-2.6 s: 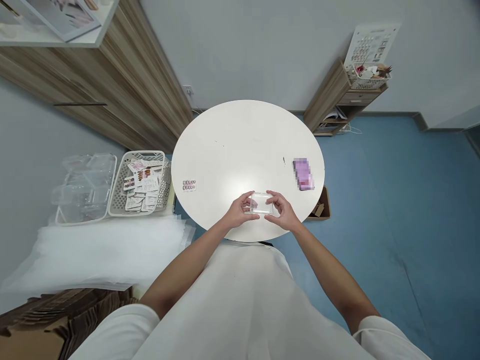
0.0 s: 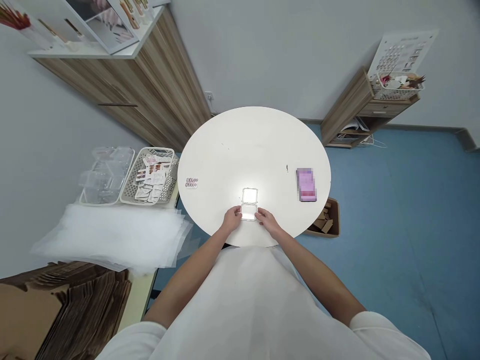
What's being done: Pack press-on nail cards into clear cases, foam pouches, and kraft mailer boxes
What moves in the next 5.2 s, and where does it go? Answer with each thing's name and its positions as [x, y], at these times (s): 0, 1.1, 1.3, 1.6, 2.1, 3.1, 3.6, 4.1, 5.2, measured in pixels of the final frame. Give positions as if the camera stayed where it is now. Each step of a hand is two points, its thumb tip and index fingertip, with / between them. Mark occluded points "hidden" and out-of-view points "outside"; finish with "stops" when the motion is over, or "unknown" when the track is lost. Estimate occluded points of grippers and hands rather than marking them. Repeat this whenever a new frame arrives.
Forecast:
clear plastic hinged case: [249, 205] [250, 195] [251, 200] [251, 200] [251, 200] [251, 200] [251, 200] [251, 200] [258, 203]
press-on nail card: [192, 182] [192, 182] [192, 182] [191, 183] [193, 185] [239, 209] [251, 209] [250, 207] [257, 210]
left hand: [241, 215]/[243, 209] [211, 205]/[212, 195] [191, 195]/[190, 185] [189, 191]/[187, 177] [188, 191]/[189, 179] [233, 218]/[235, 202] [245, 217]/[246, 202] [245, 216]/[243, 202] [249, 216]/[249, 206]
right hand: [256, 214]/[255, 209] [241, 203]/[245, 193] [217, 199]/[220, 188] [200, 192]/[202, 179] [200, 191]/[200, 180] [244, 219]/[246, 203] [255, 217]/[256, 202] [256, 216]/[257, 200] [267, 202]/[264, 196]

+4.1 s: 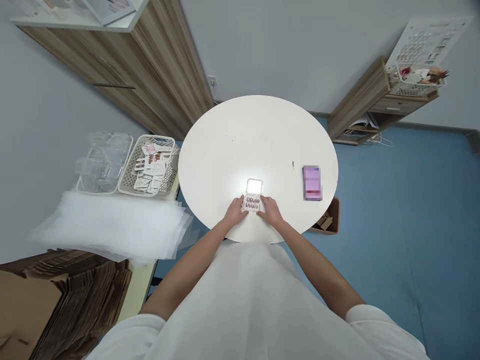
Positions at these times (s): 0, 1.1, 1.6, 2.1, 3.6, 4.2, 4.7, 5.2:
clear plastic hinged case: [253, 196] [262, 201] [258, 204] [257, 204] [192, 172] stops
press-on nail card: [253, 203] [260, 208] [258, 204] [257, 204] [192, 173] stops
left hand: [247, 212]/[245, 198] [252, 213]/[252, 203] [251, 210]/[251, 201] [253, 212]/[252, 211] [188, 180]/[189, 173] [180, 210]/[180, 202] [148, 239]/[141, 230] [153, 243]/[143, 232]
right hand: [258, 213]/[260, 197] [271, 200]/[269, 193] [267, 210]/[268, 199] [265, 212]/[267, 200] [194, 181]/[197, 174] [194, 200]/[196, 188] [155, 225]/[155, 218] [146, 220]/[146, 216]

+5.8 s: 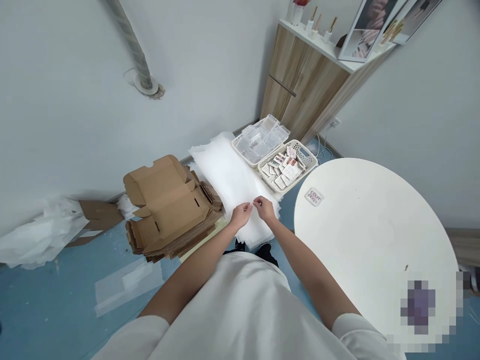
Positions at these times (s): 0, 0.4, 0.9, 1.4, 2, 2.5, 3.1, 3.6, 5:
clear plastic hinged case: [314, 197] [314, 197] [314, 197] [314, 197] [314, 197] [314, 197] [314, 197] [314, 197] [329, 215]
press-on nail card: [314, 197] [314, 197] [314, 197] [314, 197] [314, 197] [314, 197] [314, 197] [314, 197] [329, 215]
white foam pouch: [239, 190] [242, 192] [243, 194] [246, 196] [276, 194] [331, 244] [328, 248] [326, 250] [325, 251]
left hand: [252, 207]/[252, 205] [250, 206]/[249, 210] [253, 216]/[253, 220] [256, 221]/[255, 216] [268, 214]/[258, 199] [331, 253]/[334, 228] [332, 259]/[341, 242] [336, 271]/[342, 257] [314, 217]/[317, 209]
right hand: [256, 204]/[254, 204] [253, 208]/[254, 204] [253, 199]/[254, 200] [263, 195]/[260, 193] [305, 211]/[305, 197] [386, 273]/[390, 261] [372, 283]/[373, 271] [362, 283]/[363, 268] [335, 233]/[337, 222]

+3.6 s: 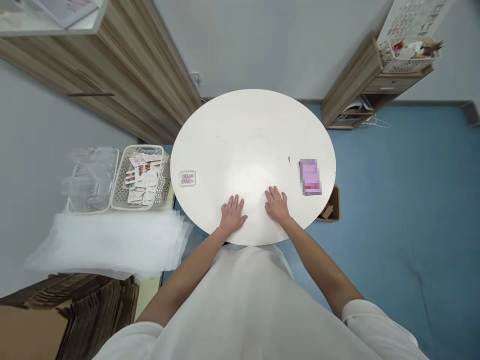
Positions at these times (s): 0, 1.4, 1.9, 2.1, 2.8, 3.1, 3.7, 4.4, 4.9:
clear plastic hinged case: [187, 178] [205, 184] [250, 211] [253, 216] [249, 215] [244, 221] hidden hidden hidden
press-on nail card: [187, 178] [205, 184] [249, 211] [253, 216] [249, 215] hidden hidden hidden hidden
left hand: [246, 216]/[245, 201] [198, 197]/[199, 186] [239, 223]/[243, 211] [243, 227]/[246, 216] [245, 234]/[247, 218] [237, 230]/[245, 222] [239, 222]/[244, 218] [245, 218]/[249, 205] [243, 224]/[248, 208]
right hand: [269, 204]/[264, 193] [213, 196]/[212, 184] [263, 220]/[257, 213] [265, 226]/[258, 219] [255, 223]/[251, 220] [248, 232]/[245, 223] [256, 223]/[252, 218] [257, 203]/[255, 205] [251, 225]/[248, 213]

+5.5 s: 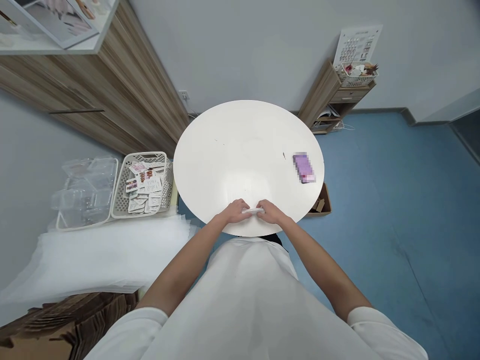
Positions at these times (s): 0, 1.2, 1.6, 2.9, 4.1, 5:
left hand: [249, 216]/[249, 211] [251, 216]/[253, 203] [250, 219]/[254, 204] [239, 213]/[224, 206] [253, 220]/[253, 211] [250, 214]/[251, 201]
right hand: [258, 214]/[257, 210] [264, 204]/[274, 196] [262, 202]/[265, 197] [253, 211]/[253, 197] [250, 204]/[251, 202] [253, 217]/[246, 200]

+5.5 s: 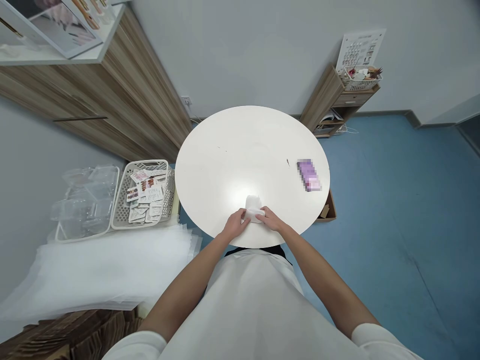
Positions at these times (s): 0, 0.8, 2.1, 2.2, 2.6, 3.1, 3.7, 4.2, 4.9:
white foam pouch: [253, 208] [253, 206] [200, 190] [196, 187] [190, 183] stops
left hand: [249, 220]/[250, 214] [250, 212]/[245, 209] [197, 204]/[191, 194] [193, 202]/[187, 192] [188, 199]/[183, 188] [193, 216]/[187, 206] [119, 323]/[113, 313] outside outside
right hand: [257, 216]/[258, 218] [262, 218]/[257, 210] [212, 201]/[209, 190] [206, 199]/[205, 187] [199, 193]/[199, 183] [210, 207]/[209, 197] [149, 275]/[144, 267] [52, 359]/[40, 352] outside

